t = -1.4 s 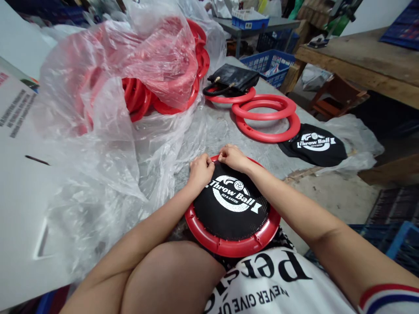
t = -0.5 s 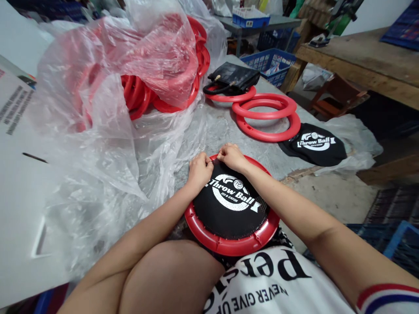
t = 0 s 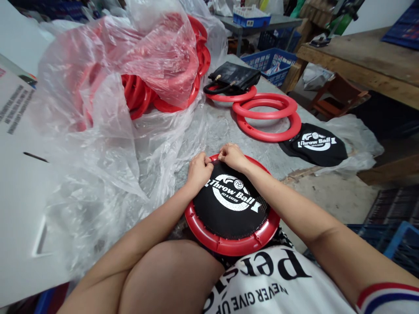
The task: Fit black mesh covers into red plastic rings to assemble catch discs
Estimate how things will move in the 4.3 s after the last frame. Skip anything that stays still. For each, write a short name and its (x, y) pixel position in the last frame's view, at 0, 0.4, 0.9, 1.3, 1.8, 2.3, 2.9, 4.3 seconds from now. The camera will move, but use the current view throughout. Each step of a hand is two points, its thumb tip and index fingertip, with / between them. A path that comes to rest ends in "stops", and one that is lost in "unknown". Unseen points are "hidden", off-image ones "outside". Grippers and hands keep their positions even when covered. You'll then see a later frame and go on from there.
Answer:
red ring with black mesh cover: (232, 205) (233, 205) (232, 206) (231, 207) (235, 210) (238, 211) stops
left hand: (207, 165)/(208, 165) (210, 166)/(210, 167) (211, 167)/(212, 169) (213, 167)/(213, 169) (224, 174)/(218, 176) (220, 169)/(219, 171) (216, 168)/(216, 170) (214, 167)/(214, 169)
right hand: (220, 156)/(220, 160) (221, 162)/(218, 161) (222, 159)/(223, 162) (222, 159)/(222, 161) (230, 161)/(233, 164) (234, 161)/(230, 161) (228, 167)/(230, 168) (228, 164)/(229, 166)

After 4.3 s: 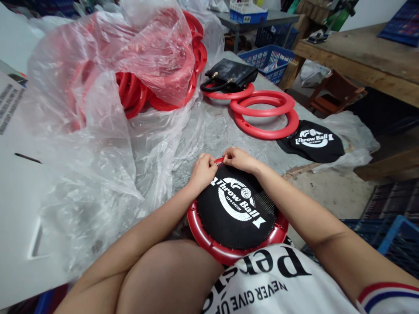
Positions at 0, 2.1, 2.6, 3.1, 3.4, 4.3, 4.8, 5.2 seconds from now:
red ring with black mesh cover: (237, 209) (227, 192) (240, 204) (232, 199) (237, 207) stops

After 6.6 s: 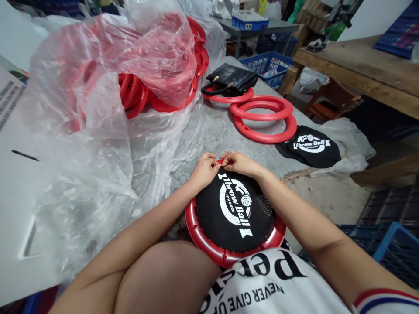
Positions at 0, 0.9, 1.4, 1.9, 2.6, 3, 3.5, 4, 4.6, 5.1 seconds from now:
left hand: (218, 165)/(220, 169) (213, 165)/(215, 168) (212, 165)/(214, 168) (212, 166)/(214, 168) (205, 166)/(211, 165) (212, 172)/(212, 174) (212, 165)/(213, 168) (211, 164)/(212, 168) (207, 164)/(209, 166) (207, 164)/(209, 167)
right hand: (225, 168)/(223, 169) (223, 166)/(223, 167) (223, 164)/(224, 167) (224, 164)/(224, 166) (227, 161)/(223, 160) (232, 155)/(226, 153) (225, 158)/(222, 157) (218, 164)/(220, 167) stops

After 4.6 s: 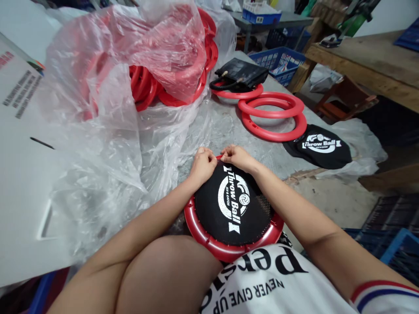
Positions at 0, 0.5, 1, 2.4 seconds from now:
left hand: (213, 159)/(215, 162) (213, 160)/(215, 162) (213, 160)/(214, 163) (211, 170)/(217, 165)
right hand: (222, 159)/(226, 163) (222, 159)/(225, 163) (223, 160)/(224, 163) (228, 150)/(223, 147)

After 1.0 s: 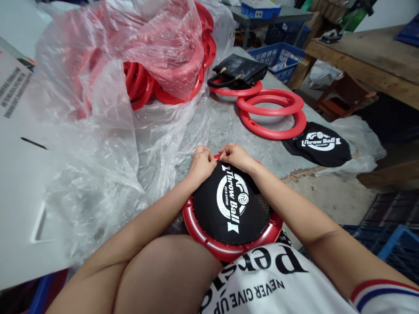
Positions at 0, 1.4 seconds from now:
left hand: (211, 159)/(213, 162) (209, 170)/(216, 164)
right hand: (221, 159)/(222, 162) (227, 149)/(222, 146)

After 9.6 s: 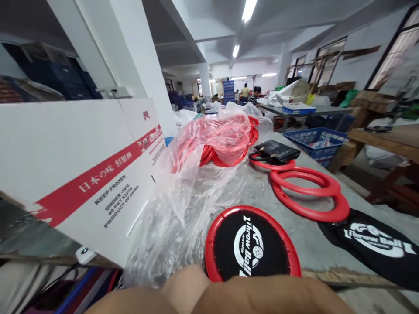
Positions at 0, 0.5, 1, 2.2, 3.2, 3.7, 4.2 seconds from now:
empty red plastic ring: (272, 162) (272, 162) (272, 162) (270, 157) (267, 153) (275, 181) (266, 237)

